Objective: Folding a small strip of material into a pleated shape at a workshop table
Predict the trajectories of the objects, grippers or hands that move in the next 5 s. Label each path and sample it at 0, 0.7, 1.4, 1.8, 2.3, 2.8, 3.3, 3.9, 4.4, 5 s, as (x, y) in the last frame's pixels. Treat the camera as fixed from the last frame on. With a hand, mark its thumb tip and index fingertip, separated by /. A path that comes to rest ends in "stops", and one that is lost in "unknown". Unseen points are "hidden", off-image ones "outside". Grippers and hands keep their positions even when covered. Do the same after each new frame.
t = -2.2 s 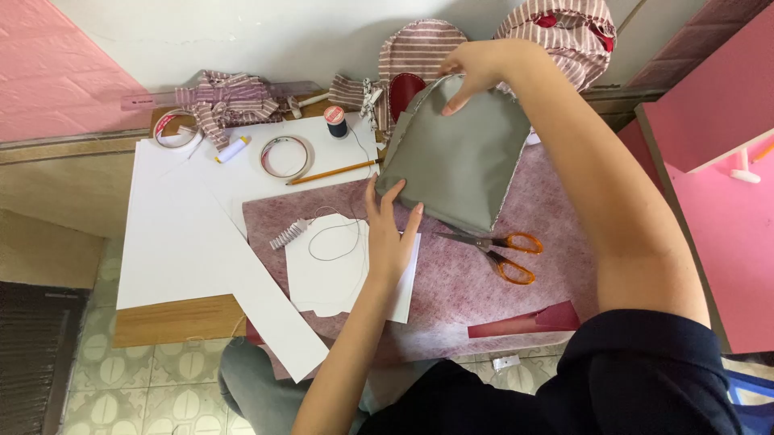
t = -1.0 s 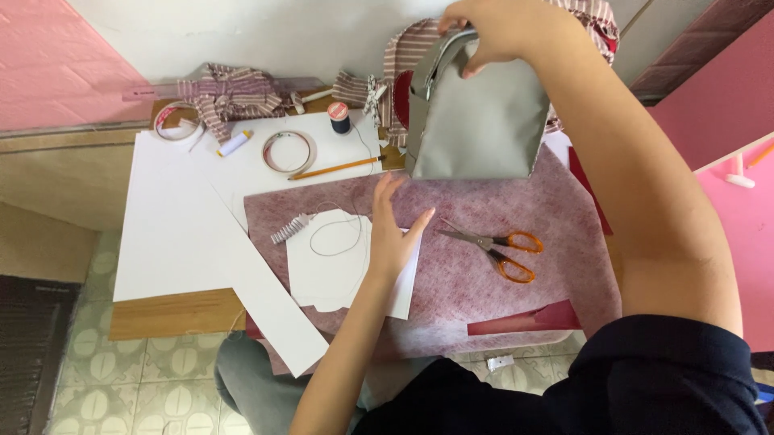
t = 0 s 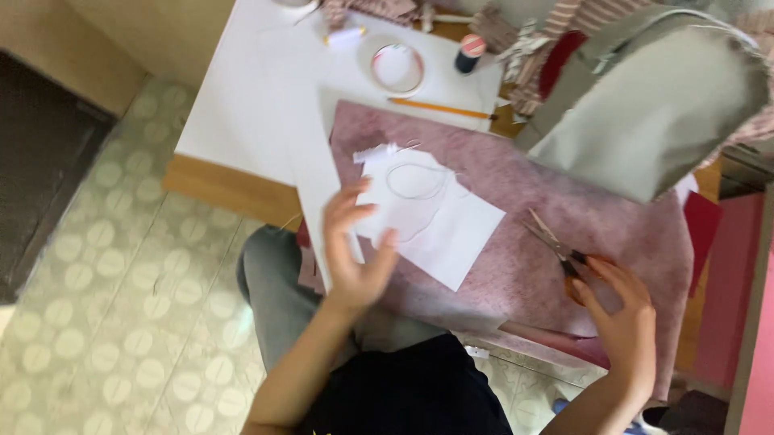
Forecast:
pleated white paper strip: (375, 153) (376, 152) (374, 151) (374, 139) (377, 134) (372, 149) (374, 148) (369, 152) (377, 150) (377, 150)
folded pink fabric sheet: (520, 248) (520, 248) (520, 248) (520, 248) (520, 248) (520, 248) (520, 248) (520, 248) (520, 248) (491, 233)
left hand: (390, 229)/(373, 211) (365, 168)/(358, 142) (353, 149)/(354, 143) (343, 144)/(343, 136) (340, 141)/(337, 133) (356, 156)/(352, 137) (353, 154)/(349, 136) (361, 160)/(358, 143) (362, 150)/(362, 138) (408, 320)/(410, 306)
right hand: (578, 286)/(587, 260) (395, 163)/(390, 133) (384, 159)/(383, 146) (399, 142)/(398, 129) (406, 134)/(404, 125) (383, 161)/(385, 137) (390, 152)/(393, 136) (396, 177)/(395, 144) (649, 386)/(641, 390) (560, 369)/(566, 360)

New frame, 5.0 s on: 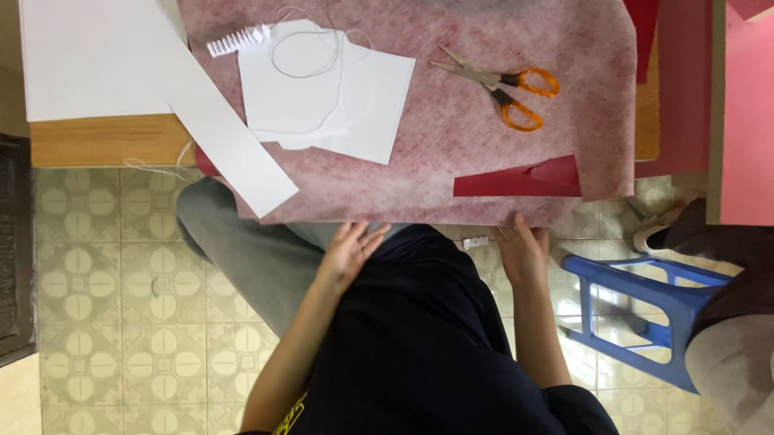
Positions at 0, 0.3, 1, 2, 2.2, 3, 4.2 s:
pleated white paper strip: (238, 41) (238, 41) (238, 41) (238, 41) (238, 41) (238, 41) (261, 38)
folded pink fabric sheet: (423, 106) (412, 122) (421, 128) (420, 119) (421, 120) (412, 117) (361, 11)
left hand: (364, 223)/(365, 211) (350, 218)/(351, 229) (360, 235)/(339, 250) (373, 235)/(365, 220) (373, 239)/(364, 222) (371, 239)/(359, 240) (267, 31)/(209, 9)
right hand: (521, 213)/(527, 202) (559, 234)/(552, 239) (540, 223)/(566, 207) (449, 233)/(442, 226) (457, 216)/(450, 213) (448, 211)/(443, 208) outside

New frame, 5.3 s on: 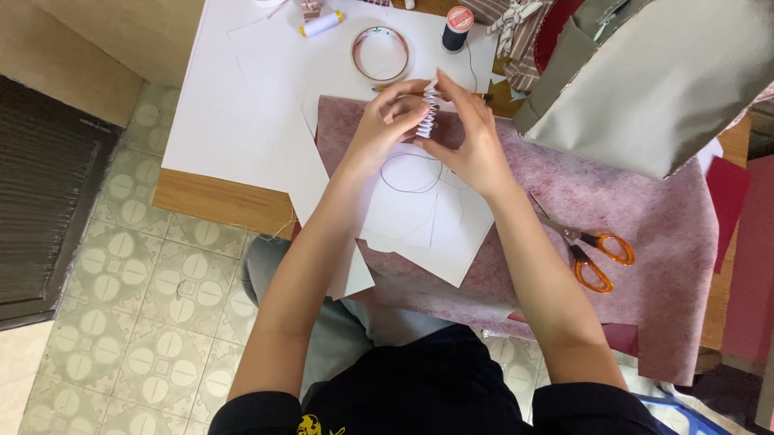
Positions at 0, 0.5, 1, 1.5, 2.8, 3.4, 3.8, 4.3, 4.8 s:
pleated white paper strip: (428, 111) (429, 114) (436, 115) (438, 120) (439, 99) (437, 96) (444, 96) (440, 92) (443, 99)
left hand: (428, 109)/(428, 85) (430, 112)/(432, 90) (432, 111)/(436, 106) (432, 112)/(440, 107) (422, 111)/(419, 79) (407, 96)/(404, 73) (410, 98)/(419, 88) (409, 91)/(413, 79) (430, 117)/(433, 92)
right hand: (415, 144)/(440, 73) (417, 143)/(441, 75) (423, 132)/(433, 97) (427, 130)/(434, 117) (452, 103)/(459, 96) (449, 110)/(457, 94) (459, 99)/(464, 86) (463, 98)/(460, 74) (454, 105)/(462, 70)

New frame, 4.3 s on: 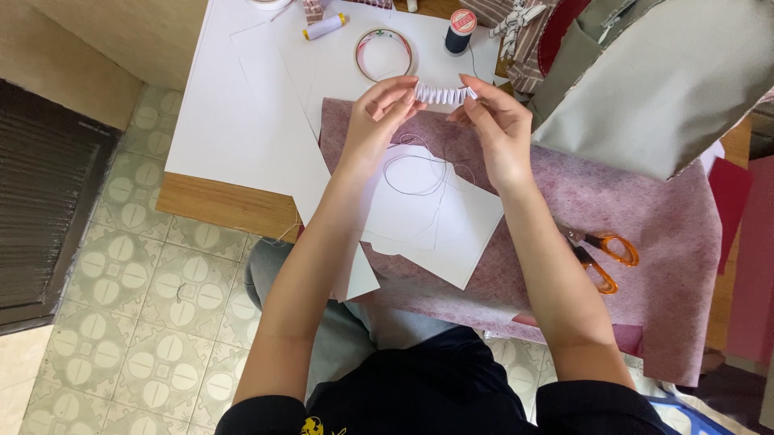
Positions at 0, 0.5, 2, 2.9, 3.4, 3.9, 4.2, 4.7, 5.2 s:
left hand: (414, 95)/(418, 83) (435, 121)/(438, 96) (412, 94)/(411, 90) (426, 113)/(421, 87) (422, 101)/(418, 83) (420, 98)/(418, 86) (418, 101)/(416, 86) (416, 102)/(414, 85) (420, 105)/(415, 106)
right hand: (467, 101)/(465, 78) (459, 108)/(467, 74) (460, 103)/(457, 94) (438, 121)/(449, 100) (437, 117)/(441, 99) (441, 110)/(440, 96) (443, 109)/(442, 95) (433, 119)/(440, 102) (447, 105)/(438, 110)

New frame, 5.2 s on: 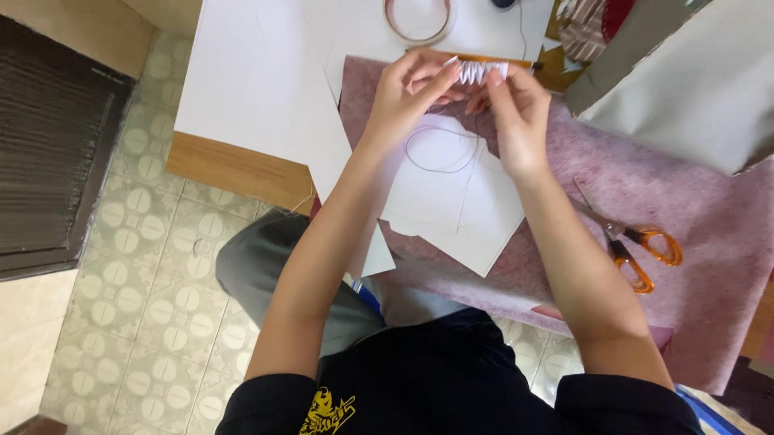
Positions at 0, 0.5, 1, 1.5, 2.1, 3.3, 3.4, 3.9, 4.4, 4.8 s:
pleated white paper strip: (476, 73) (470, 72) (458, 72) (459, 66) (462, 62) (475, 80) (477, 82) (476, 84) (475, 75) (478, 77)
left hand: (458, 72)/(451, 73) (455, 70)/(449, 48) (452, 63)/(448, 30) (445, 59)/(445, 37) (438, 50)/(439, 22) (466, 75)/(481, 80) (470, 75)/(486, 83) (473, 89)/(478, 66) (467, 83)/(471, 66) (470, 82)/(470, 59)
right hand: (490, 73)/(477, 78) (469, 87)/(474, 60) (467, 88)/(469, 71) (466, 91)/(472, 70) (497, 68)/(492, 58) (463, 93)/(478, 72) (465, 92)/(480, 79) (466, 91)/(480, 79) (467, 87)/(478, 62) (470, 84)/(479, 73)

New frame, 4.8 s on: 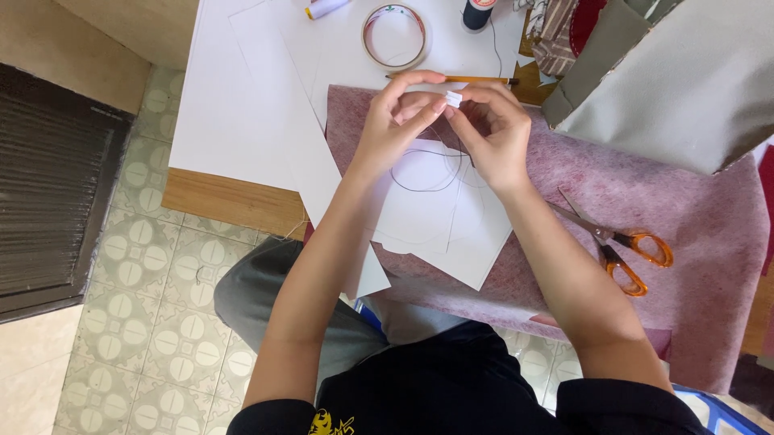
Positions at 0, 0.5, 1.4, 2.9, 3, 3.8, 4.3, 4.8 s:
pleated white paper strip: (452, 99) (450, 103) (450, 104) (452, 122) (448, 126) stops
left hand: (445, 105)/(443, 83) (443, 105)/(450, 91) (442, 105)/(448, 93) (464, 139)/(465, 103) (466, 144)/(467, 107) (462, 143)/(461, 113) (460, 146)/(458, 117) (461, 149)/(460, 121)
right hand: (446, 106)/(453, 95) (445, 107)/(451, 99) (439, 114)/(447, 82) (457, 119)/(439, 112) (457, 123)/(439, 117) (450, 124)/(441, 120) (451, 130)/(438, 123) (449, 133)/(436, 126)

